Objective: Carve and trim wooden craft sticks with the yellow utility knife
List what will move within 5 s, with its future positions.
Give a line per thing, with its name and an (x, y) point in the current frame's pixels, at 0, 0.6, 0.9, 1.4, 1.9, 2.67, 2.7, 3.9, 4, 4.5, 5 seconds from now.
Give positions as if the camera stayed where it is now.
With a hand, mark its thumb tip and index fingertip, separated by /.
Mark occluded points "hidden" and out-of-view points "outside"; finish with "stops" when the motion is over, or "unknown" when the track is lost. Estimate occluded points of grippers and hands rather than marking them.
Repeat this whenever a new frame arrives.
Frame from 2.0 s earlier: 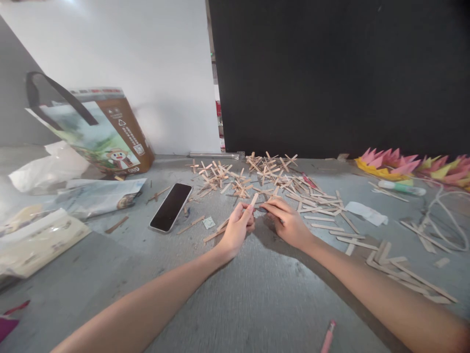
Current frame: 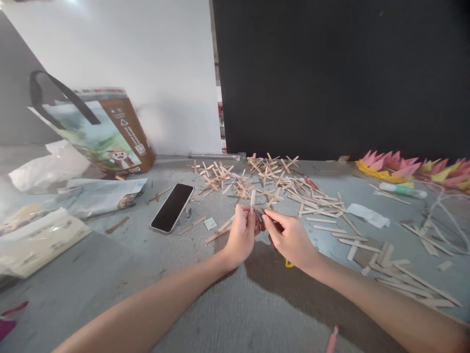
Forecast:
wooden craft stick: (253, 201) (255, 202) (254, 202) (254, 201) (251, 202) (251, 201) (252, 201) (263, 206) (263, 207) (264, 206) (257, 202)
yellow and black utility knife: (277, 230) (279, 242) (282, 243) (287, 238) (285, 214) (277, 209) stops
left hand: (255, 210)/(253, 217) (257, 213)/(253, 217) (257, 212)/(255, 217) (258, 212)/(253, 216) (254, 205)/(249, 215) (256, 205)/(250, 213) (256, 205)/(251, 214) (262, 210)/(264, 215) (263, 210)/(264, 216) (264, 212)/(265, 218) (258, 207)/(258, 216)
right hand: (264, 218)/(262, 228) (264, 219)/(270, 235) (263, 215)/(268, 233) (265, 213)/(266, 225) (278, 213)/(269, 210) (274, 211)/(261, 202) (274, 211)/(261, 203) (275, 213)/(260, 210) (274, 213)/(260, 211) (275, 212)/(260, 210) (277, 211)/(261, 205)

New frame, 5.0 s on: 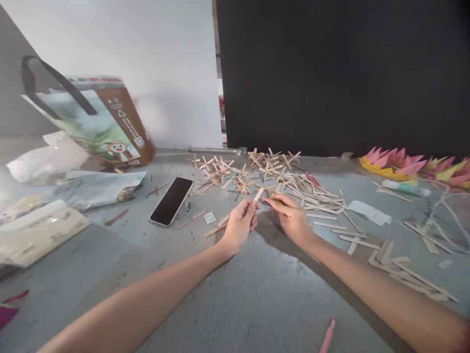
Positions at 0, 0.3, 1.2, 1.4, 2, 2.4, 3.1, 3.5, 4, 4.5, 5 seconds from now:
yellow and black utility knife: (278, 207) (278, 208) (278, 209) (276, 209) (275, 211) (273, 211) (273, 211) (277, 207) (271, 214) stops
left hand: (257, 202)/(257, 211) (259, 202)/(255, 212) (257, 205)/(257, 208) (256, 205)/(254, 208) (255, 204)/(252, 210) (255, 206)/(253, 211) (254, 206)/(252, 212) (248, 203)/(247, 207) (250, 202)/(249, 206) (249, 197)/(245, 210) (252, 198)/(250, 213)
right hand: (277, 206)/(261, 200) (274, 208)/(261, 200) (273, 210)/(263, 198) (273, 213)/(259, 200) (273, 217)/(257, 204) (272, 217)/(258, 205) (271, 217)/(257, 206) (275, 212)/(261, 201) (266, 216)/(256, 207) stops

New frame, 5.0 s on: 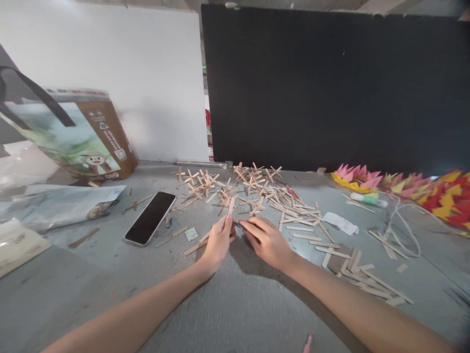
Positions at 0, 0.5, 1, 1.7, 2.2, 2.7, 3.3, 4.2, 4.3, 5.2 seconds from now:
wooden craft stick: (231, 209) (233, 210) (237, 214) (240, 214) (241, 214) (235, 211) (238, 213) (236, 212) (235, 213) (239, 214)
left hand: (234, 213)/(232, 228) (233, 214)/(230, 218) (233, 216)/(233, 223) (237, 219)/(239, 224) (237, 222)/(242, 223) (234, 217)/(236, 223) (234, 217)/(238, 220) (233, 215)/(232, 220) (234, 215)/(232, 220) (236, 214)/(236, 222)

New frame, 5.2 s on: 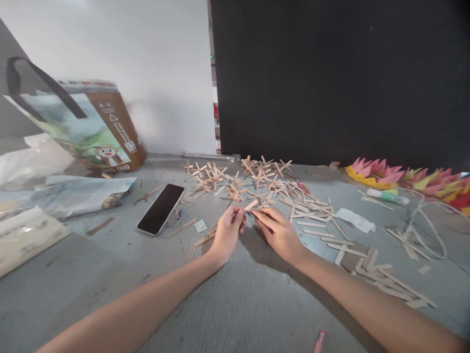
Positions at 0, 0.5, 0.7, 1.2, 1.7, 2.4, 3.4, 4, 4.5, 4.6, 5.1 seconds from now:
wooden craft stick: (248, 208) (252, 208) (252, 208) (251, 209) (251, 209) (253, 211) stops
left hand: (245, 208)/(245, 216) (249, 211)/(249, 215) (249, 211)/(250, 217) (249, 211)/(247, 217) (250, 211)/(247, 218) (254, 214)/(248, 221) (255, 220)/(250, 225) (254, 217)/(249, 225) stops

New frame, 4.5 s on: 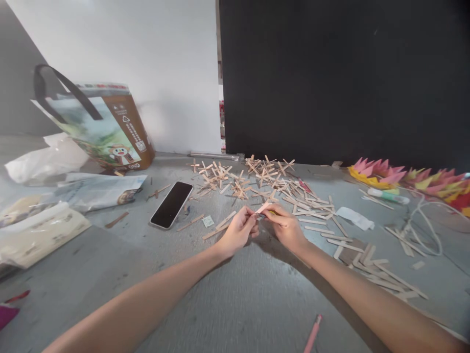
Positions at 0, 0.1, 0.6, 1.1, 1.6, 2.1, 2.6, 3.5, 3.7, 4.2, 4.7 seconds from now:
wooden craft stick: (261, 210) (260, 210) (260, 210) (258, 208) (259, 209) (254, 207) (250, 204) (251, 205) (253, 204) stops
yellow and black utility knife: (273, 215) (273, 215) (273, 214) (273, 212) (274, 212) (273, 211) (272, 211) (273, 227) (273, 237) (273, 239) (273, 242)
left hand: (260, 214)/(254, 221) (259, 214)/(254, 220) (258, 212)/(253, 219) (256, 212)/(253, 220) (257, 214)/(253, 221) (253, 209)/(249, 218) (252, 206)/(250, 210) (252, 208)/(249, 211) (254, 209)/(251, 213) stops
right hand: (270, 217)/(256, 213) (269, 218)/(257, 214) (268, 217)/(257, 215) (268, 215)/(257, 214) (269, 215)/(257, 213) (270, 212)/(257, 210) (266, 214)/(254, 208) (261, 216)/(256, 220) (260, 213)/(258, 226) stops

